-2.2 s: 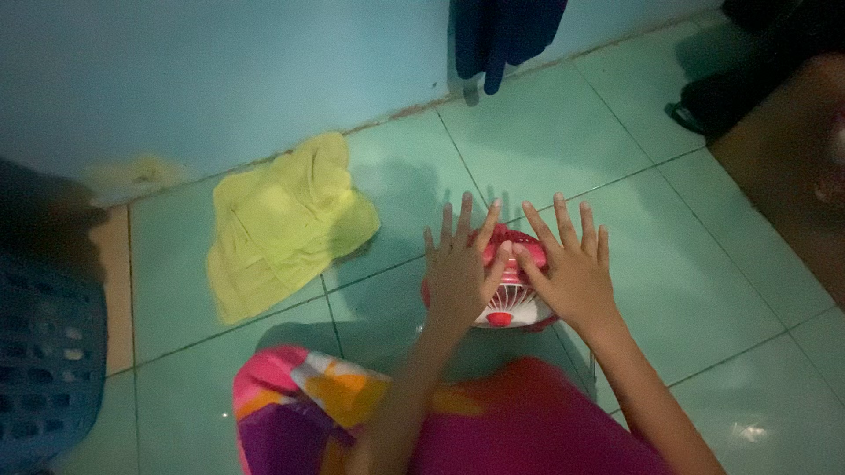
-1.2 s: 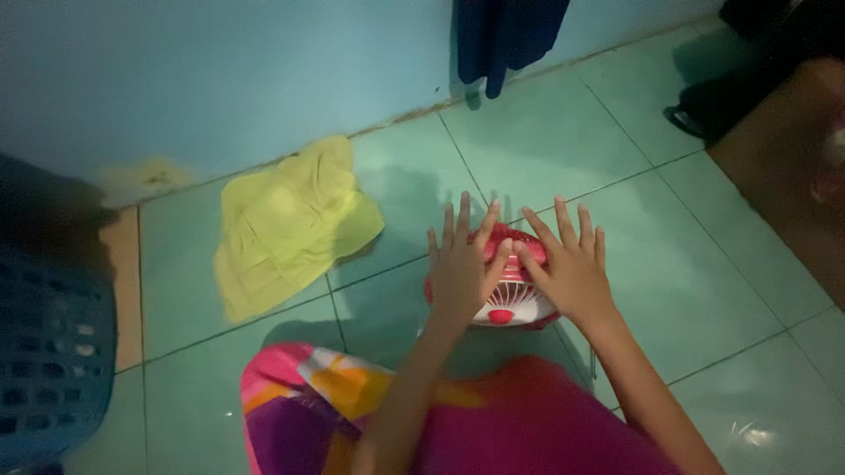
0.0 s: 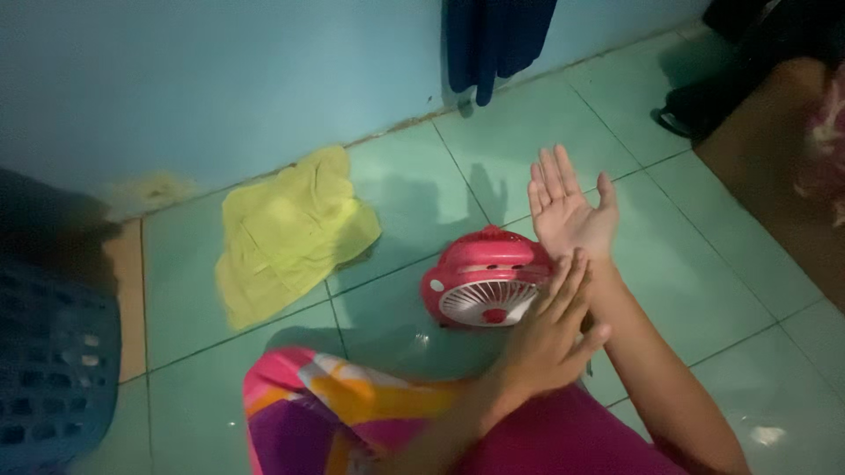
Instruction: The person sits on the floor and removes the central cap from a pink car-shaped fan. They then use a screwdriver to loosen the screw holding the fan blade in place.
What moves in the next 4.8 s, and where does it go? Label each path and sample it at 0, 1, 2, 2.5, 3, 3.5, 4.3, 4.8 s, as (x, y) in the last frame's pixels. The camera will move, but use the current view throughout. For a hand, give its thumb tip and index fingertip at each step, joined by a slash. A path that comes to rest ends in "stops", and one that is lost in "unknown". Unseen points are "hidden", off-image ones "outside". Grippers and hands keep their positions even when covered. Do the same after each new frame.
pink car-shaped fan: (491, 281) (491, 281) (493, 279) (504, 264) (508, 262) (542, 269) (572, 265) (553, 258)
bundled power cord: hidden hidden hidden hidden hidden (479, 294) (529, 333) (508, 315)
left hand: (608, 329)/(591, 269) (393, 248)/(402, 270) (437, 281)/(421, 267) (452, 246)/(432, 246) (458, 249)/(438, 245) (535, 283)/(527, 249) (501, 273)/(515, 272) (521, 329)/(489, 298)
right hand: (603, 172)/(558, 149) (641, 247)/(632, 283) (547, 271)/(562, 272) (556, 245)/(555, 259) (520, 263)/(553, 247) (533, 278)/(570, 239) (520, 302)/(542, 247) (554, 281)/(583, 237)

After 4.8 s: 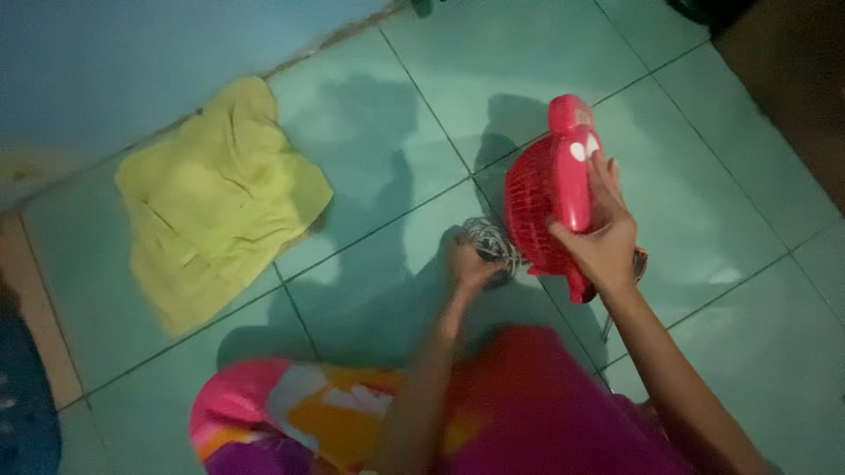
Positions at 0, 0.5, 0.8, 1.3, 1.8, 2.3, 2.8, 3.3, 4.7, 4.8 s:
pink car-shaped fan: (554, 199) (554, 176) (503, 178) (488, 181) (484, 216) (479, 201) (482, 197) (484, 204) (490, 222) (489, 223)
bundled power cord: (490, 247) (472, 249) (454, 266) (429, 262) hidden hidden hidden hidden hidden hidden
left hand: (506, 262)/(468, 231) (468, 253)/(461, 257) (439, 256)/(436, 256) (415, 258)/(411, 255) (397, 235)/(384, 211) (452, 215)/(446, 181) (463, 211)/(442, 179) (461, 209)/(449, 175) (459, 222)/(450, 191) (461, 220)/(455, 189)
right hand: (553, 223)/(589, 161) (493, 172)/(550, 122) (459, 201)/(477, 153) (475, 200)/(491, 173) (475, 237)/(479, 211) (478, 219)/(494, 191) (471, 200)/(501, 192) (475, 216)/(487, 186) (474, 233)/(505, 217) (477, 238)/(500, 213)

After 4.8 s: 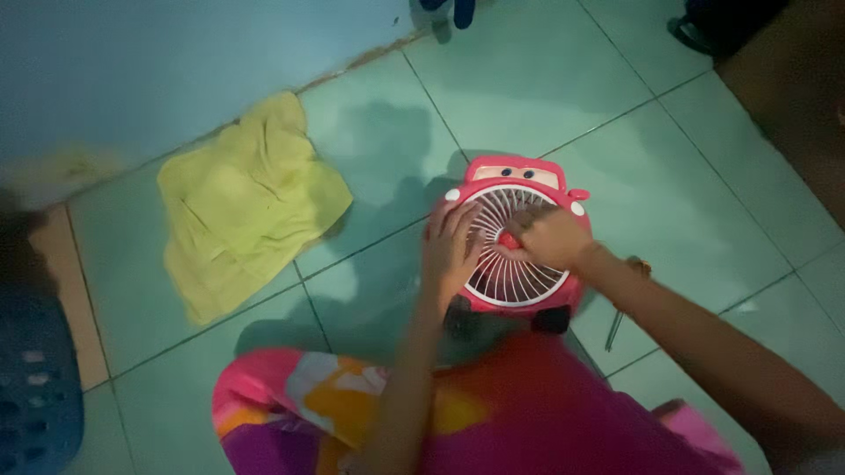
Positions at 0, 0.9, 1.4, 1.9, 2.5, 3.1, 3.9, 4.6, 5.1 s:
left hand: (482, 236)/(477, 207) (473, 247)/(473, 218) (471, 246)/(471, 217) (475, 250)/(474, 217) (472, 250)/(479, 218) (477, 242)/(483, 215) (476, 234)/(458, 201) (438, 251)/(416, 245) (436, 241)/(418, 228)
right hand: (496, 254)/(519, 230) (499, 263)/(514, 239) (497, 256)/(530, 249) (509, 266)/(521, 235) (504, 268)/(520, 242) (514, 263)/(536, 232) (497, 259)/(523, 243) (491, 267)/(506, 246) (489, 269)/(505, 241)

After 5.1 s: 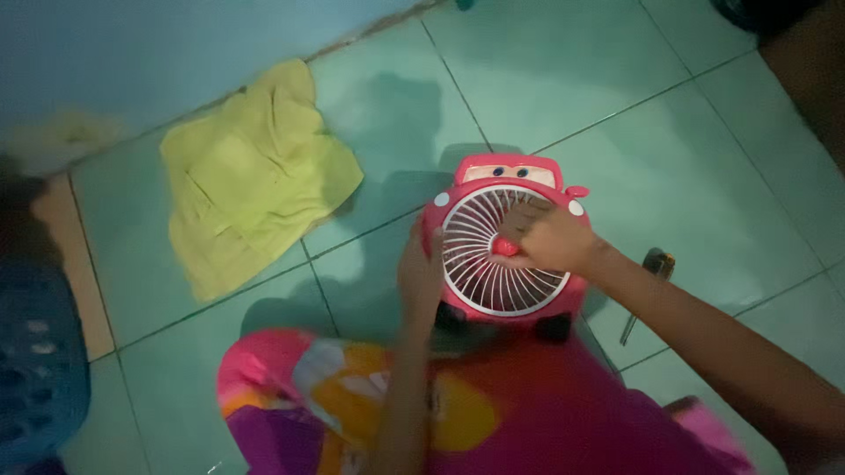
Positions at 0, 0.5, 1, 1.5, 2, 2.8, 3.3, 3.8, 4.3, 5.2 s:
left hand: (438, 230)/(420, 215) (439, 224)/(427, 210) (444, 232)/(427, 217) (441, 227)/(427, 213) (443, 229)/(429, 212) (454, 228)/(425, 215) (449, 230)/(435, 214) (453, 237)/(416, 222) stops
right hand: (492, 261)/(511, 232) (498, 256)/(532, 234) (495, 247)/(526, 238) (495, 253)/(521, 234) (494, 254)/(521, 228) (510, 271)/(506, 233) (497, 250)/(519, 229) (501, 263)/(513, 233) (494, 249)/(522, 231) (510, 238)/(535, 213)

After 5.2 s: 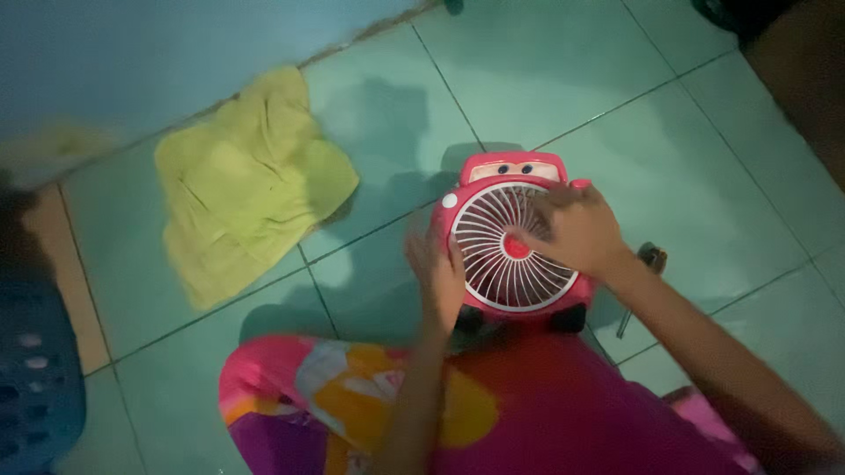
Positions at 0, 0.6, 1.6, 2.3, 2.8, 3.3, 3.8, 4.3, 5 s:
left hand: (455, 240)/(434, 218) (455, 240)/(433, 222) (455, 239)/(428, 215) (453, 243)/(431, 218) (454, 241)/(438, 218) (451, 239)/(432, 214) (456, 239)/(440, 217) (449, 234)/(436, 215) (462, 222)/(445, 196)
right hand: (513, 237)/(537, 212) (507, 256)/(529, 238) (503, 243)/(531, 237) (507, 262)/(526, 226) (503, 246)/(522, 229) (501, 252)/(523, 229) (501, 249)/(521, 232) (501, 250)/(517, 227) (509, 256)/(520, 226)

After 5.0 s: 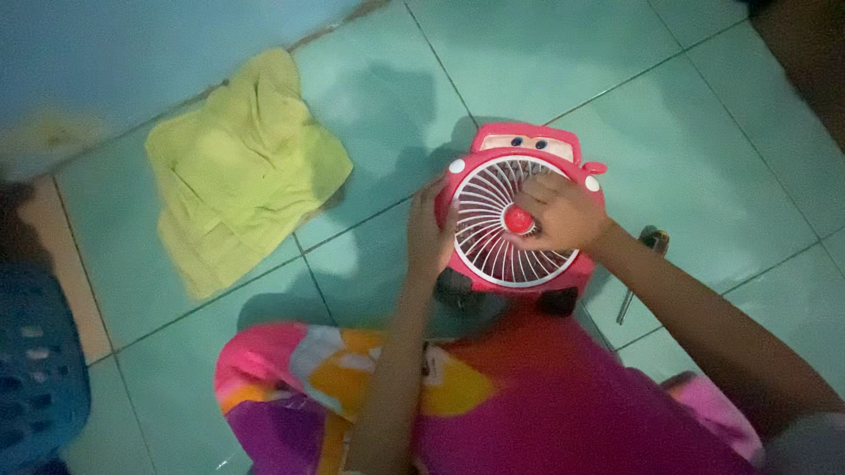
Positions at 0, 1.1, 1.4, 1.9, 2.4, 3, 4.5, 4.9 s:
left hand: (460, 200)/(443, 173) (453, 205)/(436, 185) (452, 200)/(437, 178) (456, 192)/(445, 171) (449, 213)/(435, 187) (462, 222)/(437, 196) (470, 218)/(456, 214) (469, 225)/(456, 218)
right hand: (508, 234)/(519, 203) (504, 221)/(519, 173) (505, 223)/(512, 175) (506, 234)/(501, 182) (507, 241)/(513, 215) (506, 231)/(522, 211) (492, 222)/(521, 212) (501, 233)/(522, 207)

